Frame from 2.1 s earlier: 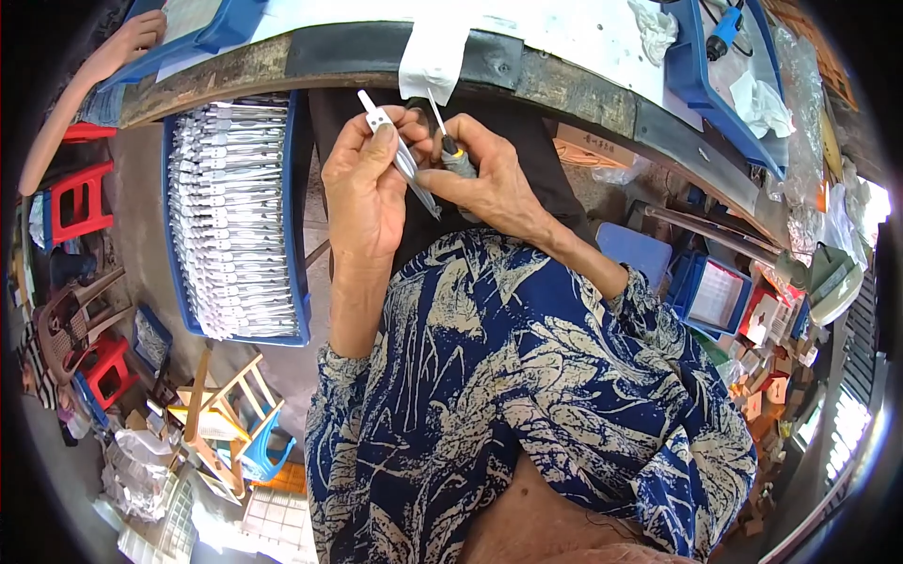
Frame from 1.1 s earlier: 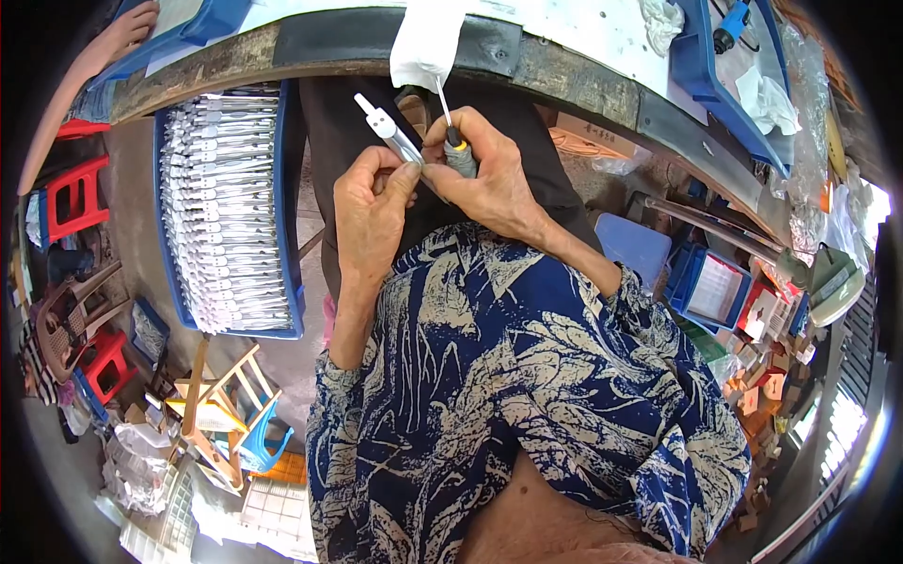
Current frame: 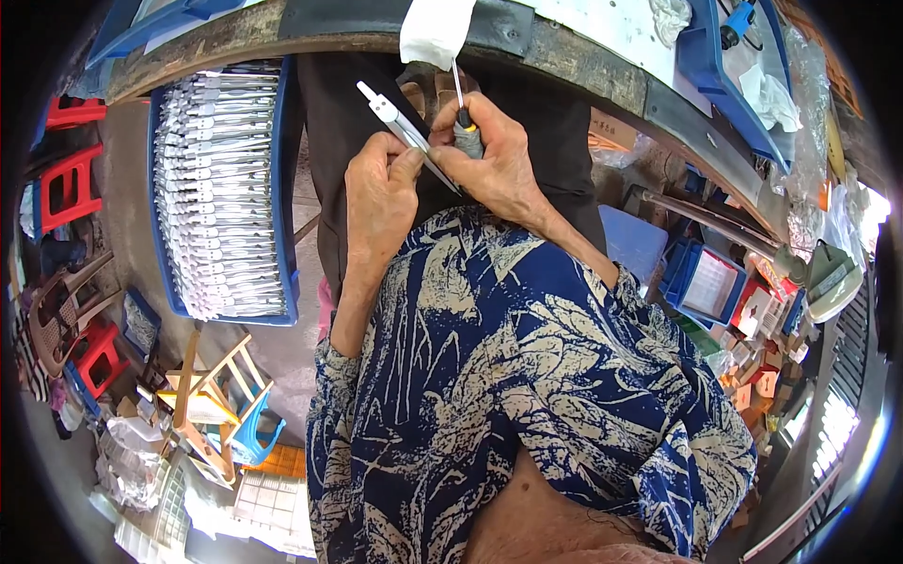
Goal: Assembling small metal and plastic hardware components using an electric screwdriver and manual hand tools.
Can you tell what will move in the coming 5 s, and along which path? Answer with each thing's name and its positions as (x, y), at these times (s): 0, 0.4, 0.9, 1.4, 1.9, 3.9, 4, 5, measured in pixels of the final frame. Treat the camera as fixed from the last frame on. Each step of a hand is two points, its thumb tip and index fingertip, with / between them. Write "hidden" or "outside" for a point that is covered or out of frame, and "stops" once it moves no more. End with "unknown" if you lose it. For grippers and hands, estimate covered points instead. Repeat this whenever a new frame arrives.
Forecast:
metal drawing compass with white head: (409, 135) (411, 139) (400, 132) (357, 127) (421, 65) (425, 58) (426, 56) (415, 52)
manual screwdriver with gray wrapped handle: (466, 124) (467, 128) (456, 130) (431, 138) (488, 122) (492, 110) (493, 109) (480, 88)
left hand: (413, 154)/(411, 163) (416, 157)/(414, 165) (403, 125)/(404, 106) (359, 114)/(371, 97) (426, 65)/(434, 67) (434, 62)/(427, 55) (433, 63)/(427, 55) (421, 57)/(413, 51)
right hand: (435, 147)/(442, 129) (436, 153)/(446, 135) (425, 150)/(433, 130) (407, 167)/(397, 140) (492, 146)/(474, 98) (484, 97)/(467, 87) (484, 96)/(467, 86) (472, 99)/(457, 83)

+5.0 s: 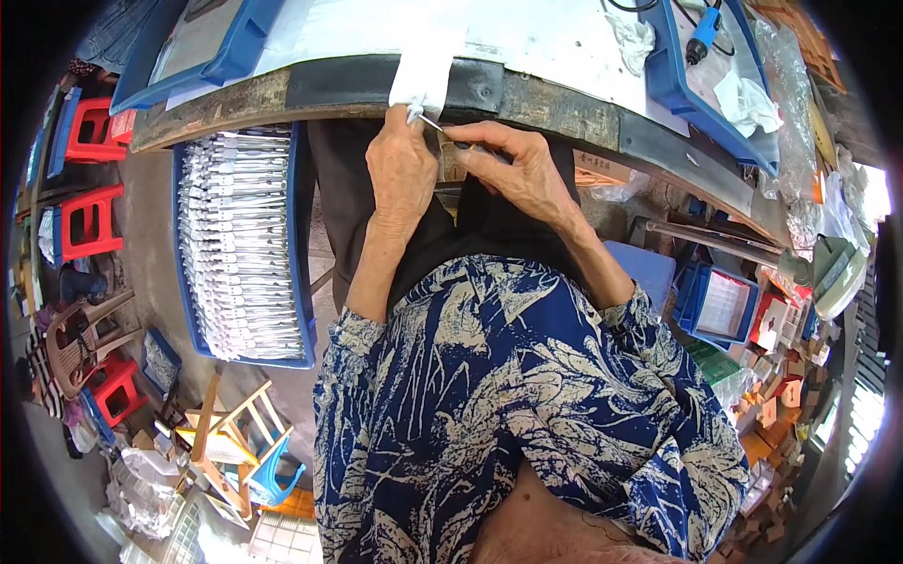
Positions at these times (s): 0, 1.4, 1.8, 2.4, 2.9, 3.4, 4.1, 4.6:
metal drawing compass with white head: (413, 114) (426, 119) (426, 117) (433, 105) (348, 155) (210, 302) (209, 310) hidden
manual screwdriver with gray wrapped handle: (473, 147) (482, 159) (488, 167) (507, 162) (480, 183) (471, 195) (468, 195) (466, 208)
left hand: (419, 119)/(412, 114) (435, 127)/(426, 123) (430, 126)/(424, 121) (434, 117)/(424, 108) (352, 166)/(347, 156) (194, 308)/(191, 304) (187, 322)/(193, 326) (201, 316)/(201, 327)
right hand: (465, 157)/(452, 143) (471, 170)/(462, 141) (471, 151)/(457, 141) (492, 154)/(478, 147) (477, 196)/(469, 188) (466, 209)/(462, 204) stops

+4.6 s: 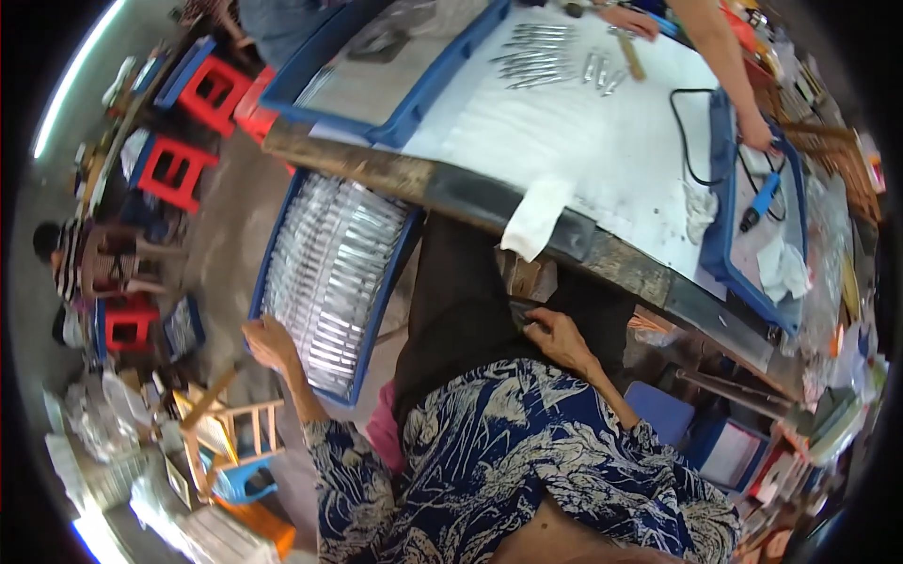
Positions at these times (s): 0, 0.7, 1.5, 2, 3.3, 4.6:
manual screwdriver with gray wrapped handle: (528, 320) (523, 323) (540, 328) (618, 284) (666, 188) (666, 188)
blue corded electric screwdriver: (762, 200) (762, 200) (762, 200) (762, 200) (748, 206) (796, 219)
left hand: (265, 313)/(260, 322) (263, 306)/(262, 305) (539, 113)/(542, 113) (482, 140)/(483, 138) (485, 154)/(487, 149) (510, 153)/(510, 149)
right hand: (530, 327)/(530, 316) (529, 331)/(528, 318) (541, 339)/(534, 323) (602, 298)/(596, 265) (751, 198)/(757, 206) (808, 212)/(801, 194)

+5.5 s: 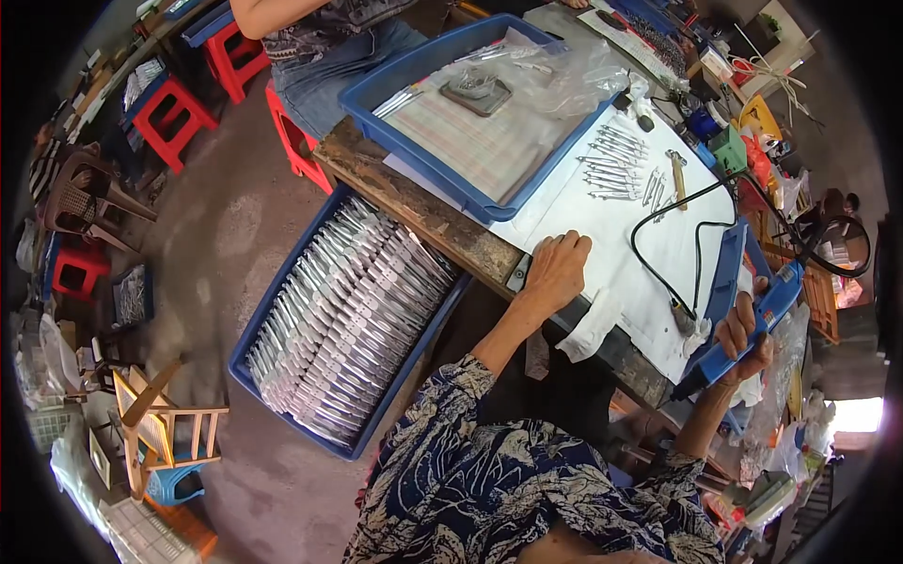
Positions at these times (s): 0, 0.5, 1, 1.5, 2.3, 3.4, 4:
blue corded electric screwdriver: (748, 327) (756, 346) (746, 327) (769, 350) (766, 380) (755, 377) (741, 352)
metal drawing compass with white head: (663, 207) (663, 207) (663, 207) (663, 207) (663, 207) hidden (590, 277)
left hand: (577, 258)/(581, 254) (580, 259)/(583, 255) (662, 337)/(664, 310) (696, 382)/(708, 338) (680, 268)/(681, 266) (680, 194)/(666, 180) (626, 260)/(614, 241)
right hand: (763, 342)/(761, 277) (784, 355)/(787, 303) (768, 337)/(771, 285) (769, 362)/(780, 313) (786, 373)/(787, 348) (780, 379)/(780, 350) (760, 370)/(762, 341)

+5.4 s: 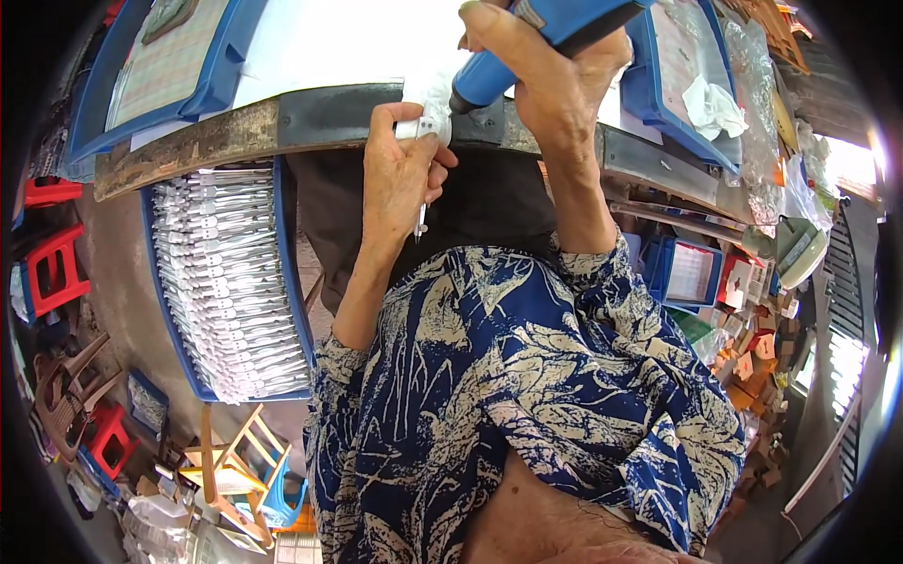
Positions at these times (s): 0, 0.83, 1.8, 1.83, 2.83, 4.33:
blue corded electric screwdriver: (536, 35) (526, 56) (502, 72) (498, 74) (476, 59) (542, 4)
right hand: (475, 10)/outside outside outside outside outside (546, 60)/outside

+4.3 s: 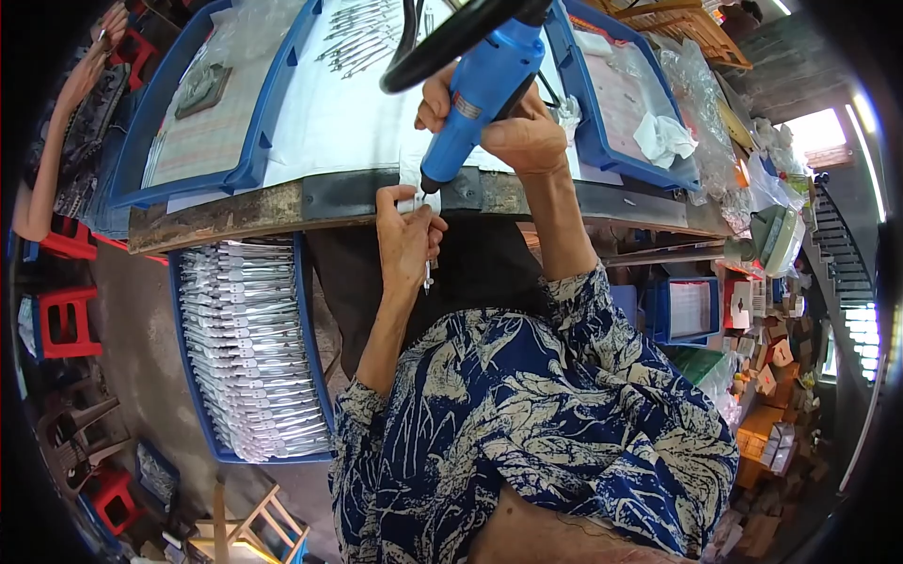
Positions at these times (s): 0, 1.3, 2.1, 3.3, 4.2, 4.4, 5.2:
blue corded electric screwdriver: (480, 99) (506, 119) (541, 115) (499, 137) (482, 143) (477, 141) (481, 127)
right hand: (488, 144)/(429, 45) (479, 175)/(472, 87) (513, 152)/(518, 84) (470, 107)/(482, 85) (436, 109)/(447, 106) (426, 113)/(437, 110) (391, 128)/(413, 112)

